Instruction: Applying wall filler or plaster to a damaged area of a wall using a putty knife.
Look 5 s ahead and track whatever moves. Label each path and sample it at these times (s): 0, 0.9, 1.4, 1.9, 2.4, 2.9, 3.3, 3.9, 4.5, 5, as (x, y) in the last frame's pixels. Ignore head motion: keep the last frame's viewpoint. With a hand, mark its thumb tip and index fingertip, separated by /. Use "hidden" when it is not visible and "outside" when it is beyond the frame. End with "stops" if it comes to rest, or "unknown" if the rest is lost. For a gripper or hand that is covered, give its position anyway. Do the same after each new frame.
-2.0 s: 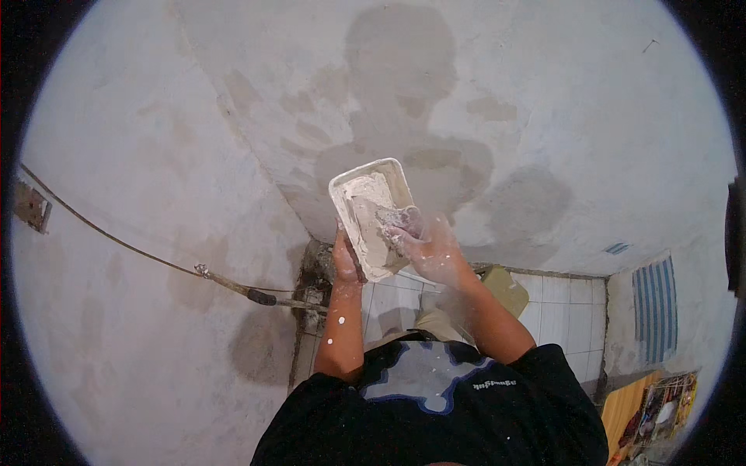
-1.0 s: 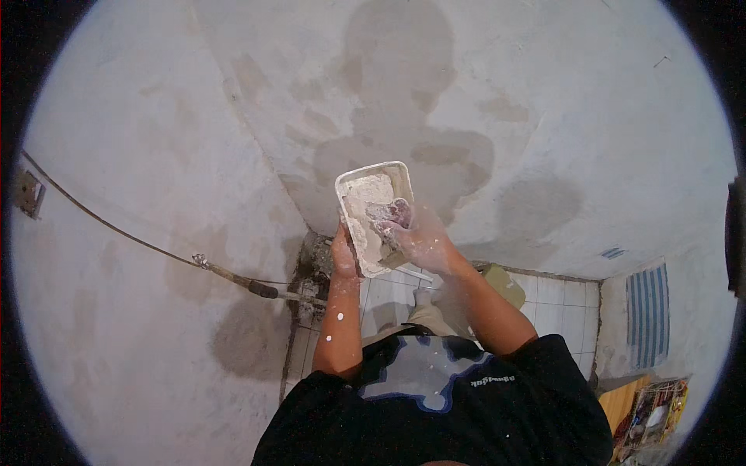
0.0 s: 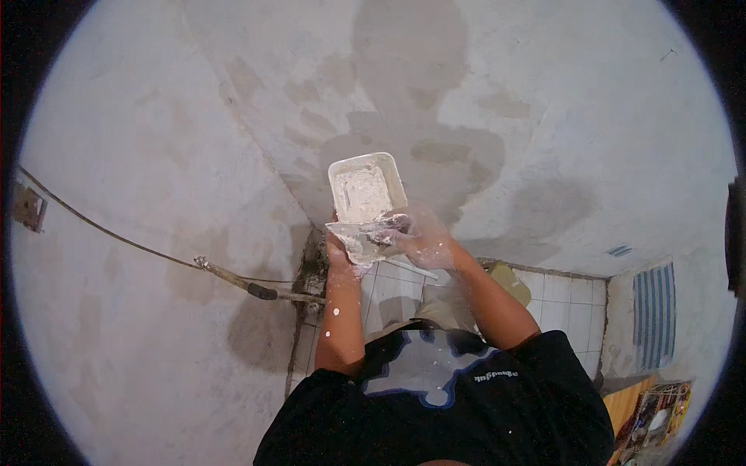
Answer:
white plastic tub of filler: (367, 203) (346, 239) (352, 260) (370, 291) (374, 291) (369, 288) (369, 287) (366, 288) (367, 287) (362, 282)
wide putty knife: (366, 236) (425, 221) (407, 243) (394, 235) (398, 225) (394, 234) (393, 226) (398, 235) (379, 220) (402, 242)
left hand: (332, 223)/(355, 203) (319, 244)/(332, 235) (339, 257)/(348, 261) (359, 294)/(368, 295) (365, 296)/(371, 297) (358, 293)/(368, 292) (359, 292)/(369, 291) (356, 293)/(365, 291) (356, 293)/(366, 289) (352, 286)/(362, 282)
right hand: (386, 234)/(381, 223) (437, 229)/(435, 223) (414, 242)/(411, 240) (398, 230)/(394, 228) (404, 226)/(400, 222) (398, 234)/(397, 233) (392, 230)/(390, 227) (403, 237)/(402, 235) (378, 226)/(379, 225) (404, 242)/(403, 239)

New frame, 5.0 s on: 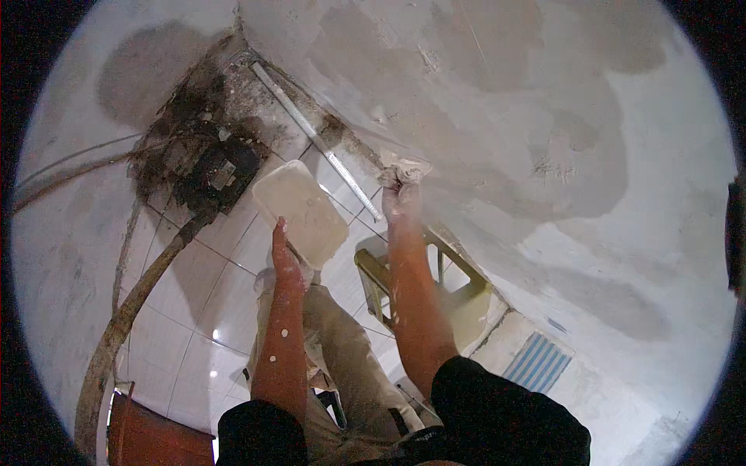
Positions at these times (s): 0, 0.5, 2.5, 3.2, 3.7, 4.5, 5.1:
white plastic tub of filler: (301, 213) (287, 206) (271, 203) (264, 201) (257, 211) (257, 206) (238, 201)
wide putty knife: (404, 168) (382, 141) (364, 114) (403, 105) (420, 108) (436, 169) (356, 83)
left hand: (278, 219)/(298, 207) (265, 214)/(284, 202) (247, 214)/(264, 198) (237, 211)/(255, 197) (231, 227)/(248, 206) (232, 219)/(250, 199) (210, 218)/(228, 201)
right hand: (408, 171)/(407, 163) (379, 145)/(383, 145) (359, 120)/(362, 119) (399, 124)/(404, 117) (395, 104)/(399, 103) (418, 158)/(427, 153) (327, 101)/(337, 91)

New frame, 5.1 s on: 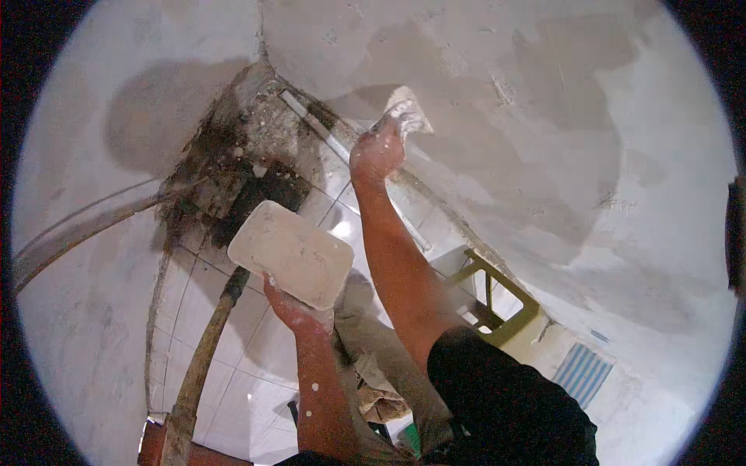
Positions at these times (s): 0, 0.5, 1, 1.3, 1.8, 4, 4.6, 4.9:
white plastic tub of filler: (291, 254) (310, 253) (318, 251) (323, 250) (346, 234) (360, 232) (369, 235) (341, 274)
wide putty knife: (407, 113) (396, 157) (441, 154) (417, 175) (411, 162) (425, 181) (446, 178) (514, 202)
right hand: (375, 134)/(387, 122) (388, 157)/(388, 148) (445, 161)/(442, 151) (425, 187)/(425, 180) (413, 166)/(414, 166) (429, 187)/(428, 181) (454, 181)/(455, 177) (509, 212)/(510, 207)

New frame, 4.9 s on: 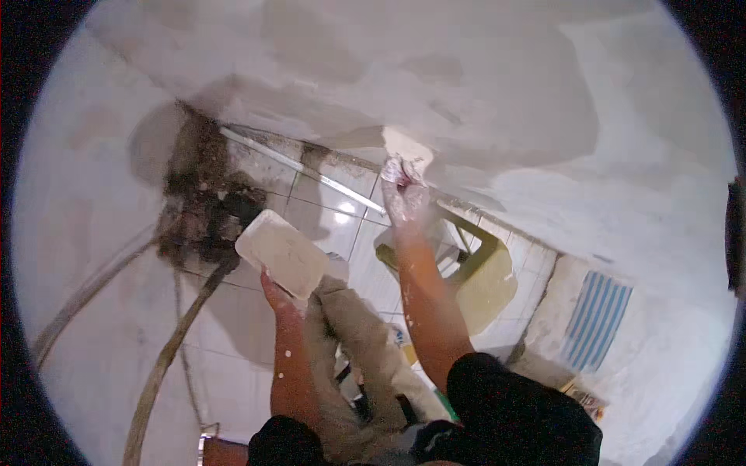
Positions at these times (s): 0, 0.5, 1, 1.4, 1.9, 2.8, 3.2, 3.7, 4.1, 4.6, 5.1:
white plastic tub of filler: (282, 254) (361, 276) hidden hidden hidden hidden hidden hidden hidden hidden hidden
wide putty knife: (407, 151) (558, 257) (664, 431) (651, 444) hidden hidden hidden hidden outside (539, 413) (597, 452)
left hand: (263, 265)/(280, 250) (304, 314)/(339, 260) unknown
right hand: (404, 162)/(405, 157) (560, 312)/(565, 274) (624, 462)/(652, 430) outside/(645, 436) unknown

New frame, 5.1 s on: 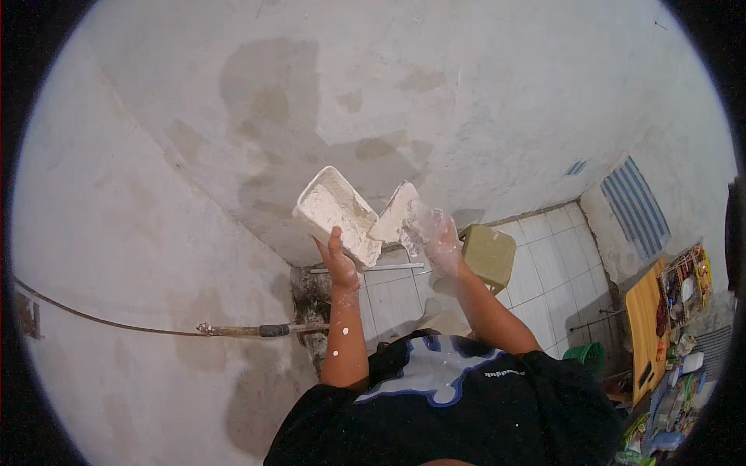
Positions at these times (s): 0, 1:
white plastic tub of filler: (338, 217) (377, 233)
wide putty knife: (399, 217) (413, 184)
left hand: (336, 230)/(322, 215) (366, 241)/(367, 224)
right hand: (420, 223)/(414, 218) (432, 203)/(424, 193)

